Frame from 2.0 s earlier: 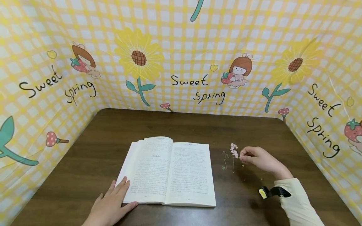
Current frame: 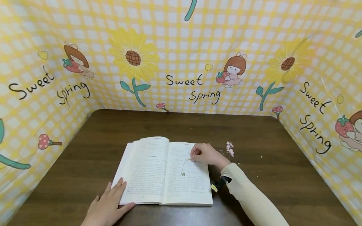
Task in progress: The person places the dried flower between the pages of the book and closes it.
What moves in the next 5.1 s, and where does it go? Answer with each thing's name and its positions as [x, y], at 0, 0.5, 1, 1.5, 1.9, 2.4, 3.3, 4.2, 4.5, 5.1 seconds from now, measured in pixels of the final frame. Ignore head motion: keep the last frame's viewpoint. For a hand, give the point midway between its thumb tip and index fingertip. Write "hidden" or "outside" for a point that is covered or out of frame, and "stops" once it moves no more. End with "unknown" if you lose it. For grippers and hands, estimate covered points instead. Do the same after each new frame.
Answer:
right hand: [185, 157] [177, 161] [155, 186] [141, 198] [143, 198] [151, 193] [164, 184] [170, 176] [166, 175] [171, 176]

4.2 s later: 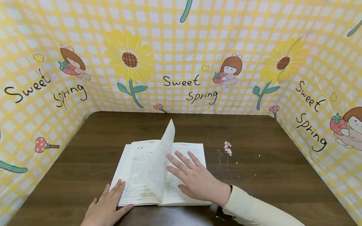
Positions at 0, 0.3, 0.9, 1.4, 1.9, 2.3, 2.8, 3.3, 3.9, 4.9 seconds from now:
right hand: [168, 176] [164, 175] [169, 176] [189, 181] [202, 188] [210, 195] [209, 191] [220, 164] [223, 158] [232, 156]

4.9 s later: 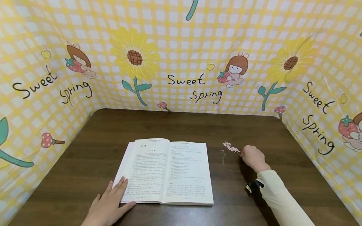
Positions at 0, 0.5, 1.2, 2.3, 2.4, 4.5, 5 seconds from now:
pink dried flower: [233, 149] [234, 150] [230, 142] [223, 138] [222, 138] [182, 161] [182, 161]
right hand: [235, 156] [236, 157] [232, 152] [220, 146] [218, 147] [184, 168] [185, 167]

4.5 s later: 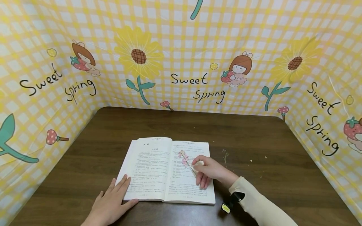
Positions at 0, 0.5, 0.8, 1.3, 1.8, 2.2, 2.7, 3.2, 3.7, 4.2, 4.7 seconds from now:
right hand: [186, 166] [188, 166] [182, 168] [166, 178] [149, 188] [147, 191] [150, 191] [156, 188] [152, 177] [159, 180] [174, 183]

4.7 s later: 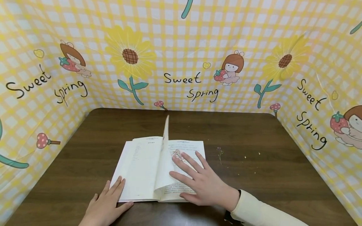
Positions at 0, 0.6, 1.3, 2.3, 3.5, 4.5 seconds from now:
right hand: [169, 182] [188, 186] [194, 195] [208, 164] [218, 158] [219, 155]

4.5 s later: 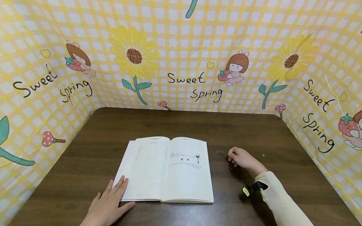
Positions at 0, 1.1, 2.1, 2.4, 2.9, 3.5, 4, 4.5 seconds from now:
thin dried sprig with tiny buds: [223, 154] [219, 142] [187, 154] [187, 159] [189, 165] stops
right hand: [222, 156] [215, 147] [183, 161] [183, 162] [185, 162] [185, 163] [198, 157] [205, 165]

